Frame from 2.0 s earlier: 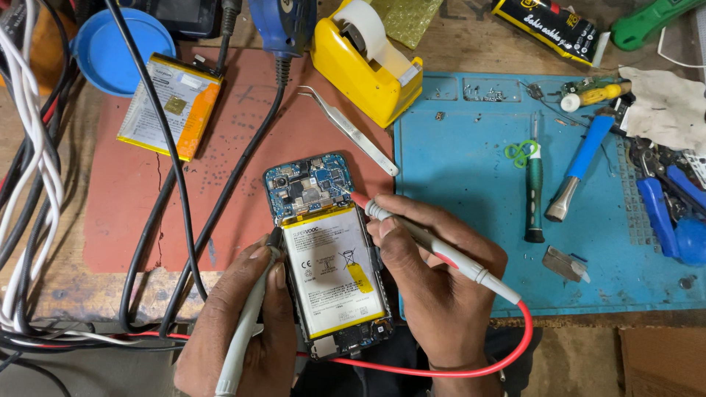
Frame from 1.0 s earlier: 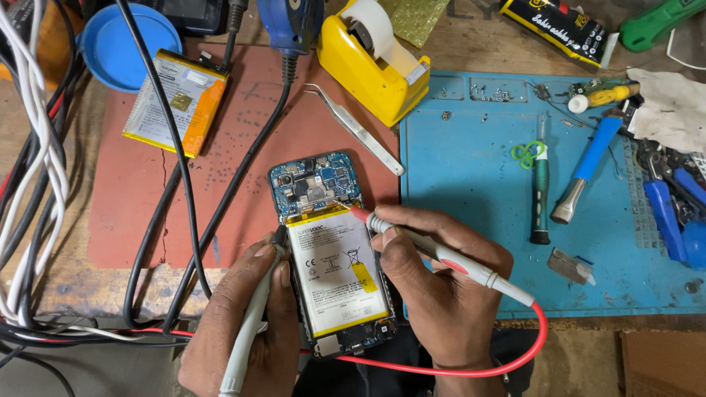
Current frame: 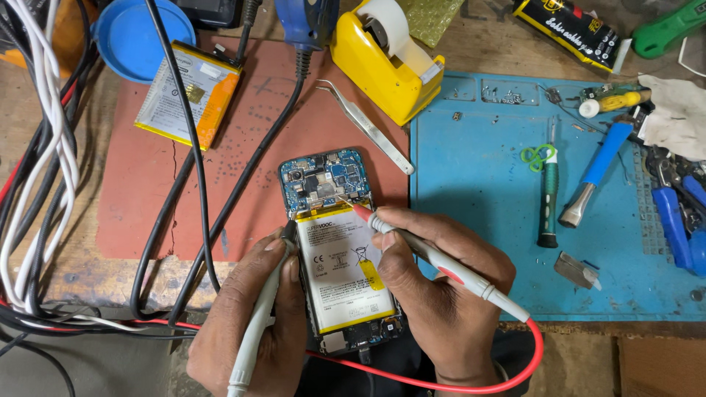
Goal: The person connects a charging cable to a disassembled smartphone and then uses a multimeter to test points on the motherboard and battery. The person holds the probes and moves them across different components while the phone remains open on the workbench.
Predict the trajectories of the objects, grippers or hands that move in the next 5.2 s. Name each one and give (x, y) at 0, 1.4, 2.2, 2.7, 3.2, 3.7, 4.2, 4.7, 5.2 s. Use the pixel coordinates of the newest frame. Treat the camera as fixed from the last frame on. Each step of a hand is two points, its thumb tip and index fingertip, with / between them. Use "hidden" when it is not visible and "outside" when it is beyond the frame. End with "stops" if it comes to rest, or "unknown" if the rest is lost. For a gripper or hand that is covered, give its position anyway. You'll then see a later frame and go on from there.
grey multimeter probe with red tip and lead: (438, 260) (436, 261) (422, 278) (398, 270) stops
grey multimeter probe with black tip and lead: (261, 310) (264, 308) (261, 308) (253, 313) (238, 294) (240, 285) stops
left hand: (292, 263)/(273, 244) (297, 264)/(278, 243) (293, 270)/(276, 247) (284, 262)/(268, 247) (270, 236)/(250, 222) (277, 222)/(254, 207) stops
right hand: (382, 242)/(391, 209) (383, 247)/(386, 208) (369, 253)/(372, 217) (347, 250)/(347, 218) (345, 252)/(348, 215) (344, 257)/(350, 220) stops

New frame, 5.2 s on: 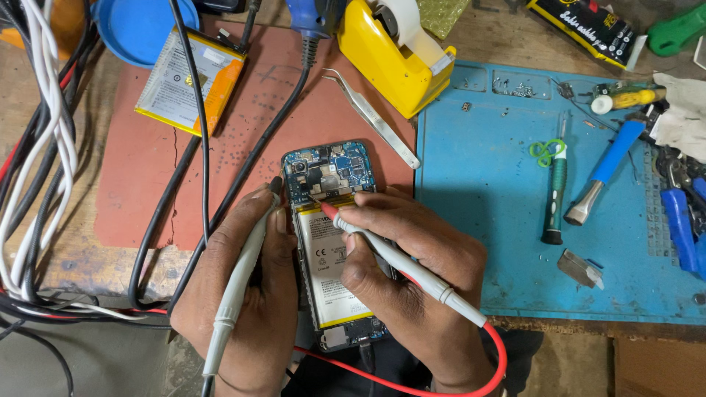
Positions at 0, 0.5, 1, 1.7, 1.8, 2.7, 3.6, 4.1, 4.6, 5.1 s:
grey multimeter probe with red tip and lead: (400, 262) (400, 262) (401, 262) (401, 263) (401, 263) (400, 263) (401, 261) (414, 269) (402, 271) (396, 271)
grey multimeter probe with black tip and lead: (242, 272) (241, 272) (241, 272) (242, 268) (243, 268) (243, 268) (246, 265) (263, 303) (225, 292) (222, 277)
left hand: (279, 212)/(255, 196) (279, 212)/(255, 196) (279, 213)/(256, 196) (279, 208)/(258, 191) (280, 208)/(257, 191) (279, 208)/(258, 191) (281, 210)/(258, 193) (305, 255)/(281, 239) (269, 232)/(253, 208) (266, 224)/(252, 200)
right hand: (346, 248)/(353, 208) (343, 251)/(353, 208) (343, 250)/(353, 206) (343, 250)/(353, 209) (343, 250)/(353, 209) (342, 250)/(352, 209) (344, 247)/(353, 206) (366, 244)/(367, 207) (343, 255)/(353, 215) (336, 255)/(346, 214)

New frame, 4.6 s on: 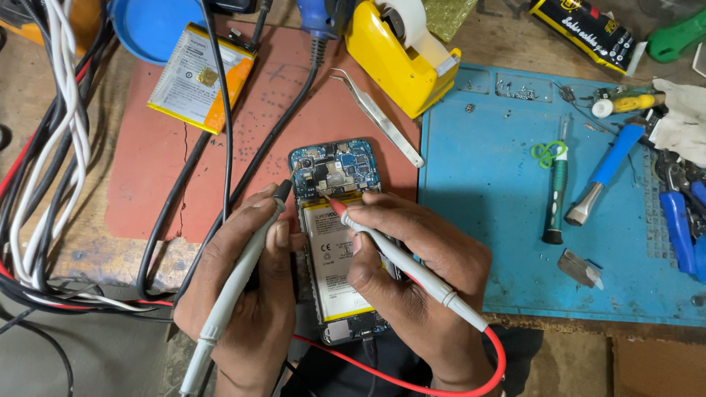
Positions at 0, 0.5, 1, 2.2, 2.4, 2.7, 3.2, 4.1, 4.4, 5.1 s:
grey multimeter probe with black tip and lead: (235, 281) (233, 267) stops
left hand: (278, 225)/(263, 201) (276, 216)/(262, 193) stops

